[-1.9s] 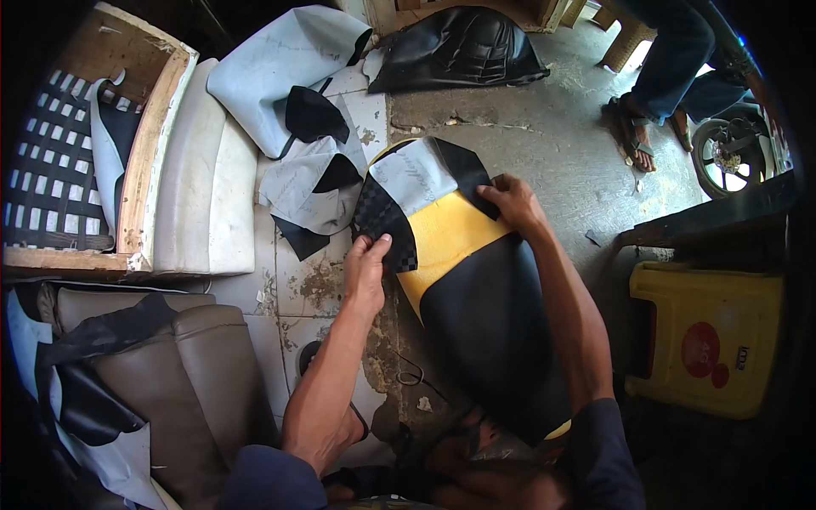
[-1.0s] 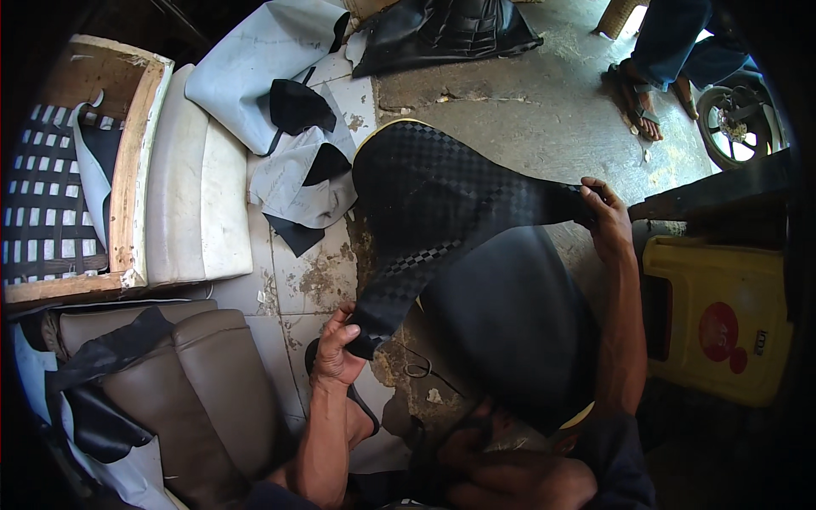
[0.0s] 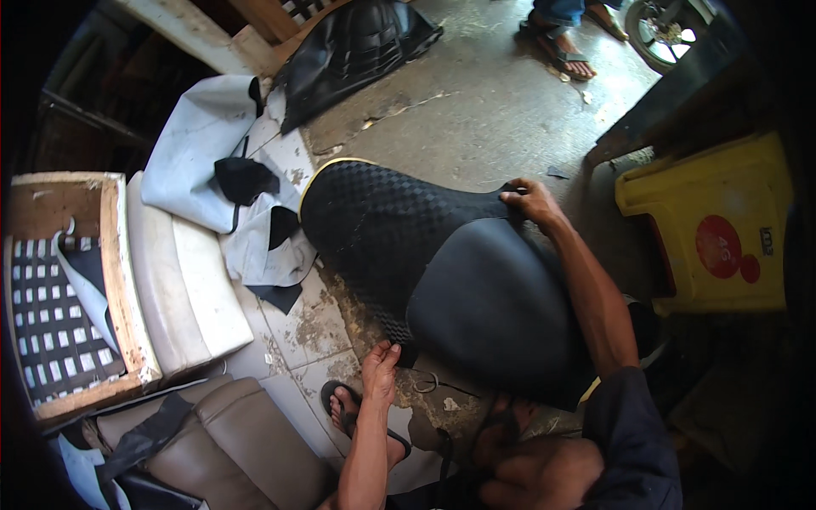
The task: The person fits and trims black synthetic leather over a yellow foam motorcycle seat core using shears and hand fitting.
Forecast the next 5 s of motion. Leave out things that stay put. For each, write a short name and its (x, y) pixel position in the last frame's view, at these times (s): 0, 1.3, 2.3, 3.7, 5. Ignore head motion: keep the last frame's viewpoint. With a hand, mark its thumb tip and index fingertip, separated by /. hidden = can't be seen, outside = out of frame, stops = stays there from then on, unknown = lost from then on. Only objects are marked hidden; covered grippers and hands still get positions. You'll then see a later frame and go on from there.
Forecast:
checkered black leather piece: (376, 223) (400, 207) (390, 226) (358, 211) (367, 245)
left hand: (397, 347)/(395, 342) (512, 244)/(492, 222) (475, 215)/(460, 216) (478, 234)/(467, 232) (319, 198)/(307, 187)
right hand: (502, 196)/(509, 186) (501, 219)/(506, 216) (516, 266)/(513, 253) (518, 263)/(514, 247) (526, 360)/(531, 327)

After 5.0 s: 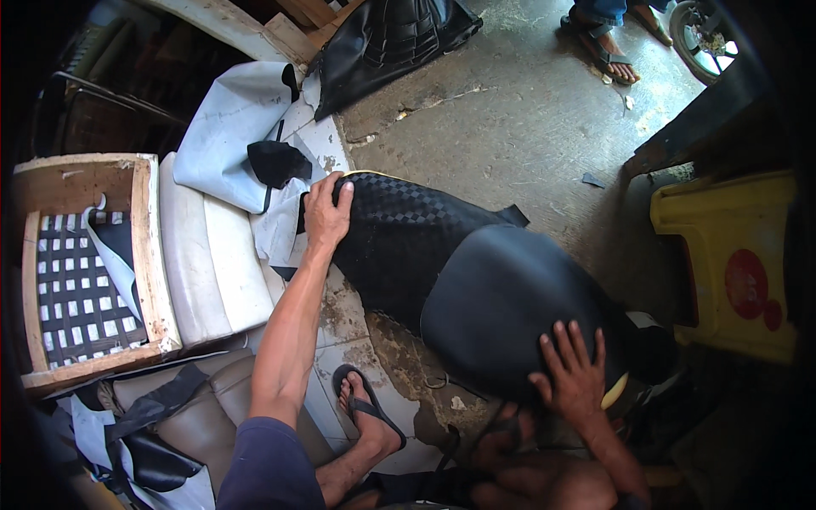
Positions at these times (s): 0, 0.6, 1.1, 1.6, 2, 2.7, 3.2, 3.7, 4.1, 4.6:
checkered black leather piece: (393, 236) (388, 263) (374, 264) (392, 276) (394, 282) (350, 297) (354, 349) (329, 335) (324, 326) (315, 339)
plain black leather panel with pale backing: (516, 310) (540, 224) (563, 223) (563, 223) (563, 223) (495, 226) (461, 230) (461, 223) (454, 228) (454, 228)
yellow foam motorcycle seat core: (469, 280) (482, 241) (504, 236) (504, 236) (504, 236) (436, 244) (413, 251) (409, 260) stops
left hand: (348, 186)/(338, 174) (325, 259)/(308, 267) (418, 292)/(414, 269) (504, 303)/(530, 292) (508, 310)/(526, 292) (287, 298)/(302, 298) (339, 287)/(325, 261) (440, 283)/(440, 242) (448, 302)/(445, 247) (374, 330)/(369, 299)
right hand: (536, 372)/(546, 339) (593, 179)/(611, 162) (530, 306)/(537, 296) (508, 312)/(514, 311) (529, 305)/(538, 294) (503, 207)/(522, 172) (469, 316)/(465, 321) (462, 306)/(451, 311) (428, 339)/(435, 330) (416, 370)/(421, 355)

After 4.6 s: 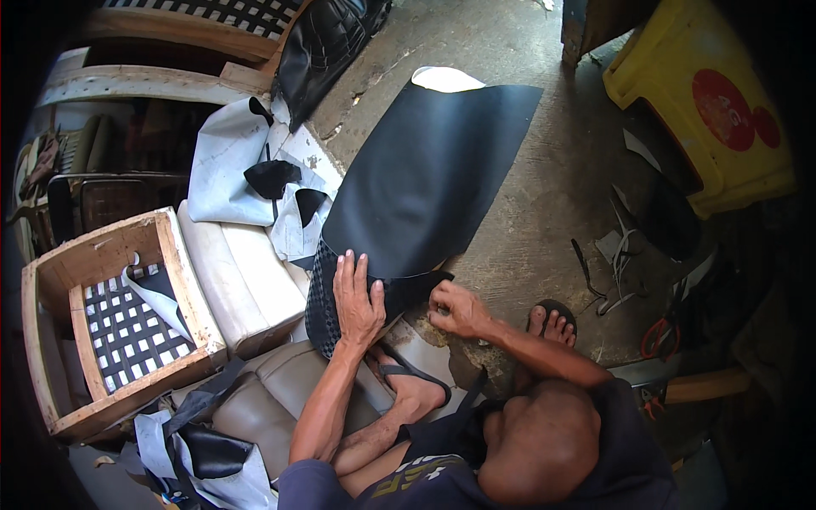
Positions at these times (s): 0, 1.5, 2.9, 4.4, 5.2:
checkered black leather piece: (328, 303) (331, 305) (353, 313) (343, 315) (352, 315)
left hand: (378, 283)/(366, 256) (392, 315)/(362, 276) (318, 342)/(320, 347) (332, 267)/(331, 259) (329, 265)/(331, 252)
right hand: (432, 315)/(434, 300) (411, 356)/(409, 345) (449, 360)/(451, 349) (464, 330)/(470, 323) (473, 308)/(480, 302)

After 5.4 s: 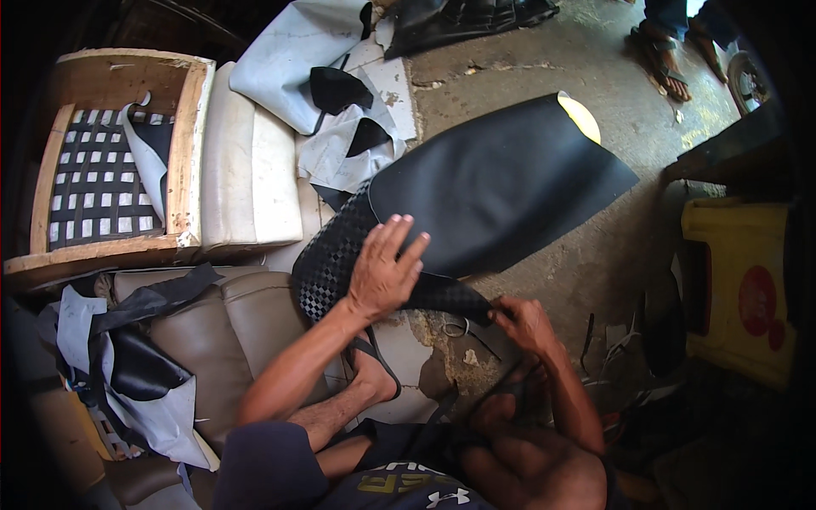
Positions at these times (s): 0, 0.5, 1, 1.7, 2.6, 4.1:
left hand: (415, 260)/(423, 231) (446, 286)/(445, 245) (447, 285)/(445, 244) (430, 286)/(413, 239) (425, 293)/(409, 257) unknown
right hand: (494, 312)/(495, 307) (489, 279)/(492, 274) (493, 272)/(499, 270) (495, 266)/(502, 265) (495, 266)/(503, 263) (493, 278)/(498, 275)

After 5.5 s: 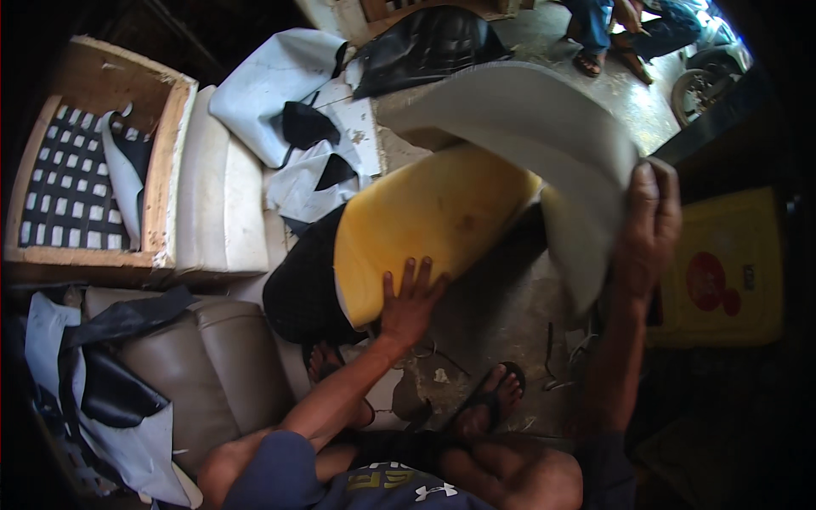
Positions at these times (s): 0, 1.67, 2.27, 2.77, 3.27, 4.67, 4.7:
plain black leather panel with pale backing: (548, 140) (196, 253) (374, 285) (408, 307) (422, 311) (418, 301) (422, 302)
long dark flat strip: hidden (505, 229) (613, 155) stops
right hand: (626, 167)/(619, 161) (421, 370)/(405, 350) (500, 282)/(496, 230) (508, 337)/(514, 322) (519, 336)/(529, 337) (515, 343)/(524, 342) (515, 343)/(524, 341)

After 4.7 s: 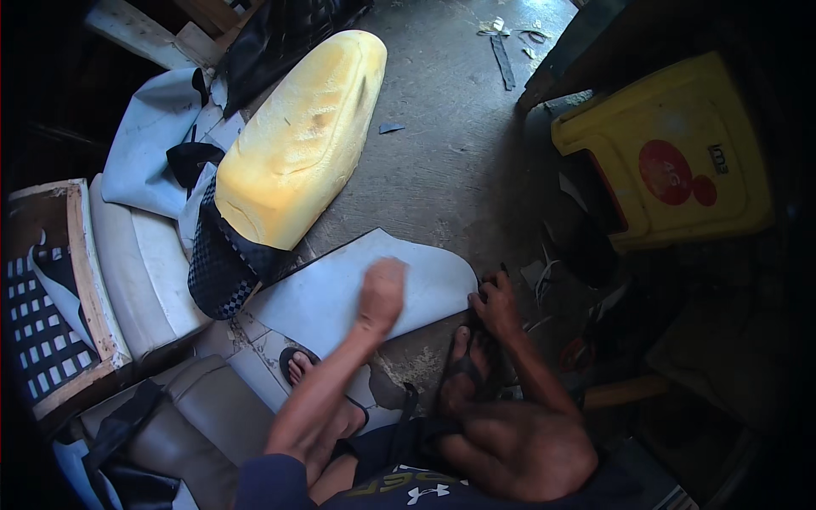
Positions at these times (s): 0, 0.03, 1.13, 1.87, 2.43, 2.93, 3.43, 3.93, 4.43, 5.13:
orange-handled shears: (578, 347) (578, 347) hidden (503, 350) (504, 351) (516, 348) (503, 326) (503, 330) (499, 325) (499, 310)
left hand: (401, 277)/(400, 268) (419, 288)/(420, 277) (462, 313)/(477, 299) (463, 315)/(478, 303) (477, 310)/(477, 301) (479, 311)/(480, 304) (479, 313)/(481, 306) stops
right hand: (473, 297)/(483, 292) (473, 297)/(482, 291) (572, 345)/(580, 347) (495, 360)/(509, 355) (496, 361)/(514, 363) (503, 352)/(522, 355) (490, 331)/(511, 333) (492, 335)/(507, 333) (488, 329)/(509, 328) (489, 318)/(507, 315)

